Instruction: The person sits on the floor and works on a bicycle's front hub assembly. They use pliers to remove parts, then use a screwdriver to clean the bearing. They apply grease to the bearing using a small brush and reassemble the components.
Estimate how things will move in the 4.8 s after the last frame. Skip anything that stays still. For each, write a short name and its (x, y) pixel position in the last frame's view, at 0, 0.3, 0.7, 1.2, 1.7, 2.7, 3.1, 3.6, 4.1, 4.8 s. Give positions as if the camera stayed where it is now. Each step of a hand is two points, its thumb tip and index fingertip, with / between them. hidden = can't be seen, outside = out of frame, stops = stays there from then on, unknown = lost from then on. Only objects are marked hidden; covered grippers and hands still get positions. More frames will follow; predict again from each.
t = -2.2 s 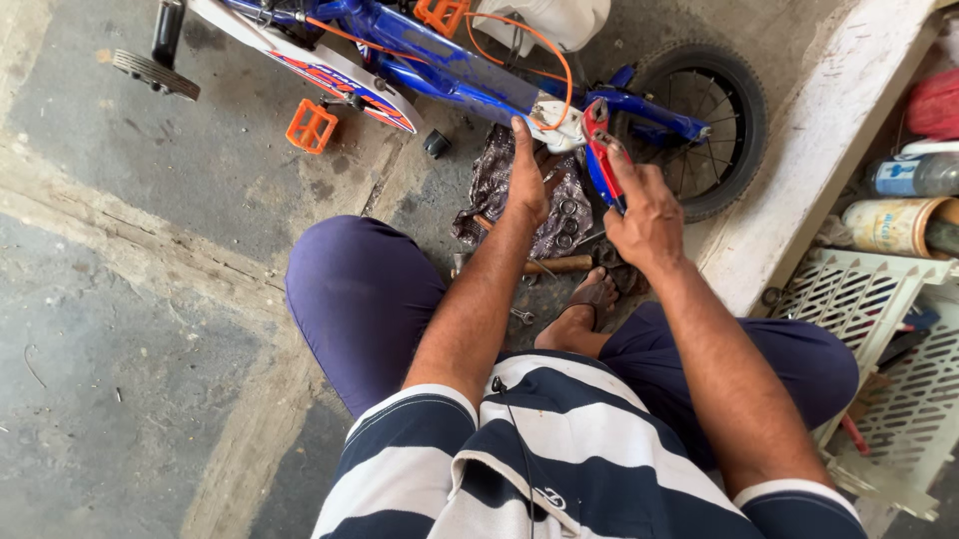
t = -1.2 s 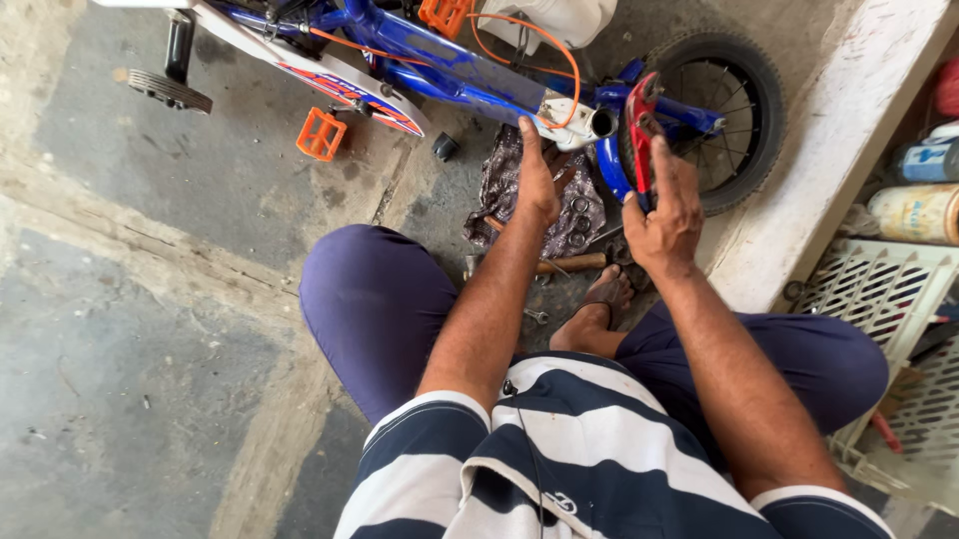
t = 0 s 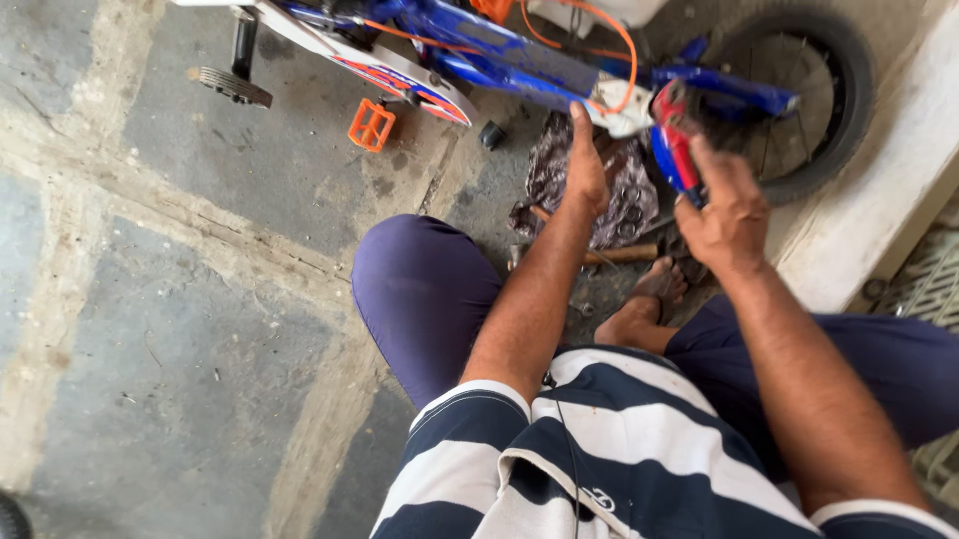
red and blue handled pliers: (680, 150) (742, 188) (716, 198) (678, 214) (669, 211) (722, 215) (722, 215) (722, 215) (722, 215) (643, 216)
blue and white child's bicycle frame: (427, 27) (473, 44) outside outside outside outside outside outside outside (475, 4)
left hand: (572, 102)/(603, 105) (570, 108)/(580, 107) (585, 206)/(575, 190) (581, 223)/(576, 218) (590, 184)/(569, 157) (590, 162)/(562, 139) (594, 123)/(573, 113) (588, 128)/(566, 120) (584, 129)/(562, 120) (547, 94)/(522, 99)
right hand: (682, 192)/(697, 137) (710, 237)/(753, 189) (683, 241)/(717, 197) (652, 258)/(673, 211) (662, 231)/(664, 198) (632, 123)/(602, 121) (670, 109)/(598, 112) (683, 111)/(603, 111) (687, 108)/(603, 106) (650, 231)/(660, 208)

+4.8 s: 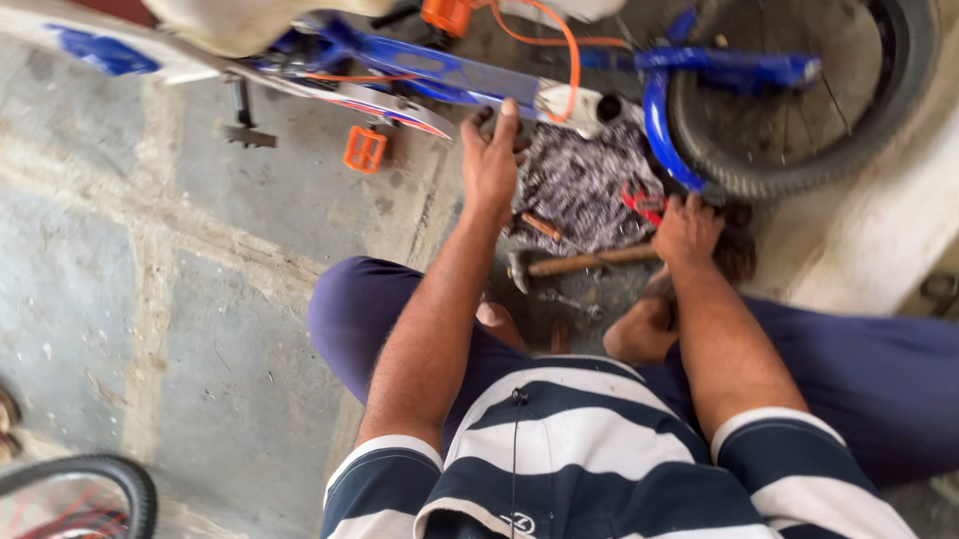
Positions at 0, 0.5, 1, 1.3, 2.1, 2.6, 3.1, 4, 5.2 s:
red and blue handled pliers: (650, 211) (645, 195) (596, 174) (604, 163) (610, 166) (609, 163) (612, 163) (659, 196) (689, 218)
blue and white child's bicycle frame: (375, 57) (372, 59) (396, 67) (398, 65) (375, 59) (382, 55) (382, 56) (404, 68) (412, 75)
left hand: (506, 108)/(493, 110) (497, 82)/(493, 86) (504, 77)/(491, 88) (503, 77)/(490, 88) (496, 81)/(479, 92) (495, 83)/(481, 90) (496, 83)/(481, 92) (491, 90)/(473, 92) (469, 100)/(459, 87)
right hand: (662, 226)/(674, 199) (646, 220)/(670, 192) (610, 187)/(623, 153) (615, 183)/(627, 149) (618, 180)/(632, 144) (614, 190)/(629, 145) (619, 180)/(632, 143) (655, 213)/(677, 186) (718, 212)/(743, 202)

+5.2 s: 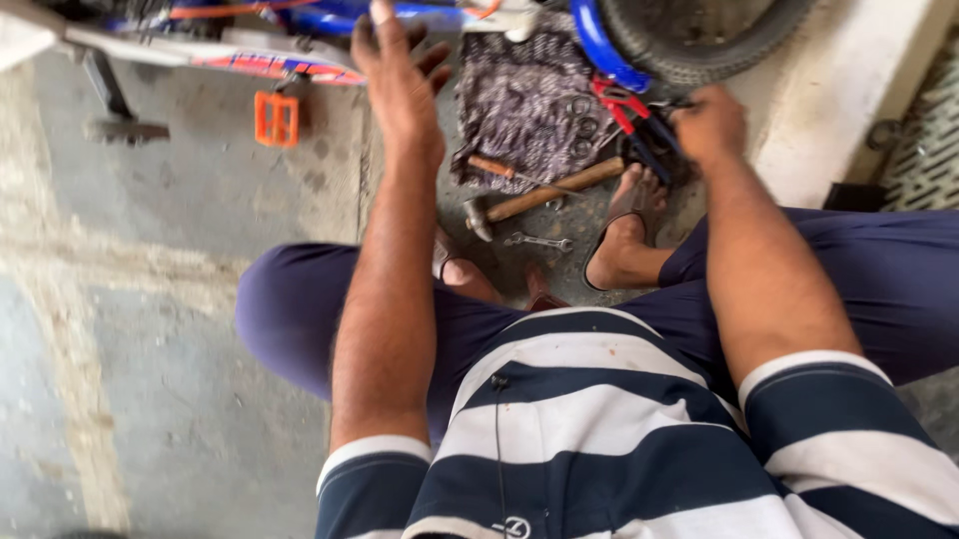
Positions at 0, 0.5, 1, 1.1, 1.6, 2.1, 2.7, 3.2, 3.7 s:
blue and white child's bicycle frame: (307, 15) (321, 16) outside stops
left hand: (380, 18)/(365, 15) (424, 35)/(371, 25) (474, 167)/(446, 150) (468, 161)/(452, 155) (472, 149)/(452, 138) (471, 153)/(459, 149) (471, 149)/(458, 136) (472, 137)/(422, 101) (478, 176)/(436, 138)
right hand: (666, 110)/(689, 95) (688, 97)/(710, 81) (785, 125)/(827, 76) (765, 124)/(808, 68) (728, 142)/(762, 67) (953, 53)/(796, 8) (908, 10)/outside (605, 148)/(647, 46) (939, 222)/outside

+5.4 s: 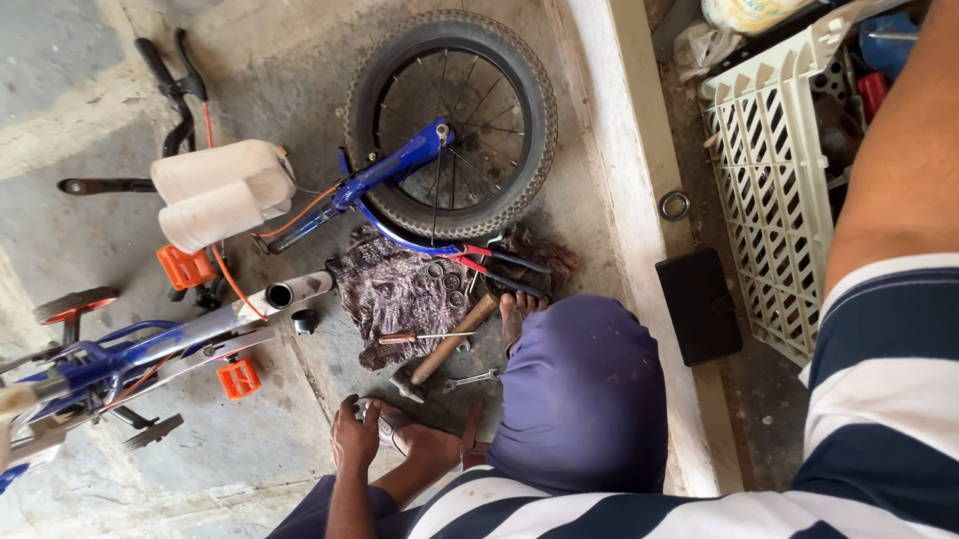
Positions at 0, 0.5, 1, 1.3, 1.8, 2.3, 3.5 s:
round metal bearing cup: hidden hidden hidden (645, 192) (352, 361) (350, 382) (379, 364)
left hand: (379, 396)/(354, 390) (395, 379)/(370, 374) (403, 364)/(381, 359) (410, 341)/(396, 332) (340, 375)/(360, 318) (334, 395)/(341, 357) (372, 379)/(378, 346)

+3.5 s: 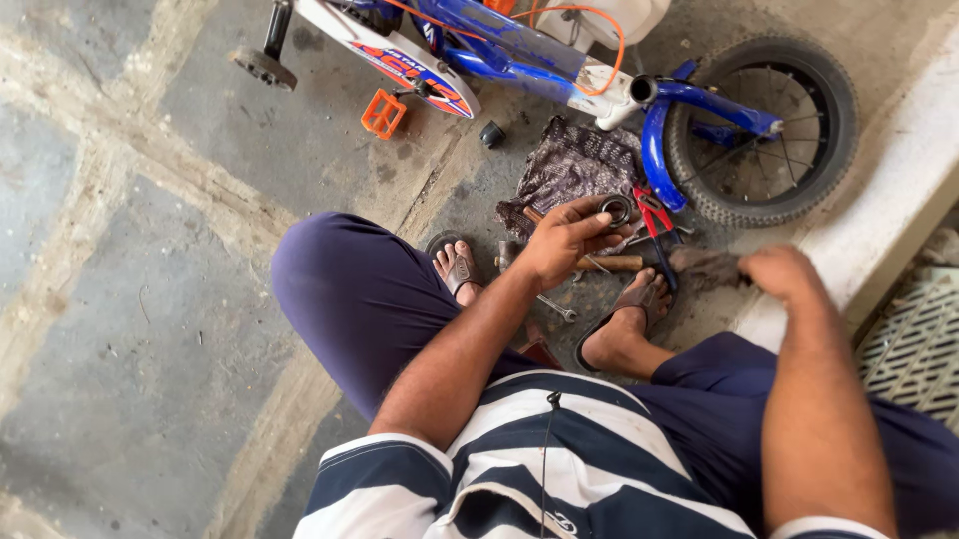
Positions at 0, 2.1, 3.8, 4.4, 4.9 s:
round metal bearing cup: (614, 211) (541, 221) hidden (513, 160) (491, 184)
dirty brown rag: (704, 269) (611, 238) hidden (549, 166) (565, 198)
left hand: (605, 215)/(622, 199) (542, 227)/(553, 213) (597, 211)/(599, 194) (529, 153)/(524, 144) (499, 192)/(495, 188)
right hand: (734, 260)/(742, 264) (622, 236)/(624, 218) (540, 185)/(535, 168) unknown

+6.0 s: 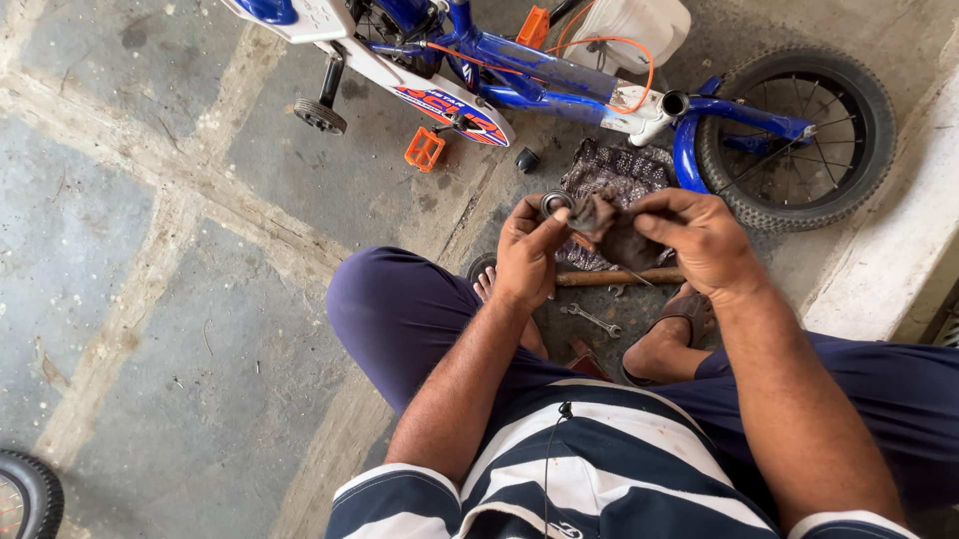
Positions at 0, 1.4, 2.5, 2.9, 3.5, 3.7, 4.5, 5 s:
round metal bearing cup: (557, 205) (588, 220) (617, 240) (627, 238) (618, 230) (609, 231) (615, 234) (618, 227)
dirty brown rag: (617, 231) (619, 241) (621, 256) (649, 249) (643, 258) (644, 264) (637, 255) (647, 263)
left hand: (559, 212)/(553, 205) (588, 231)/(584, 220) (612, 251)/(610, 236) (621, 251)/(622, 233) (600, 247)/(616, 236) (590, 237)/(598, 229) (615, 249)/(618, 218) (609, 242)/(615, 200)
right hand: (639, 222)/(630, 212) (631, 236)/(626, 217) (629, 241)/(631, 235) (634, 229)/(650, 227) (655, 241)/(670, 232) (672, 249)/(678, 230) (641, 244)/(643, 235) (678, 237)/(690, 210)

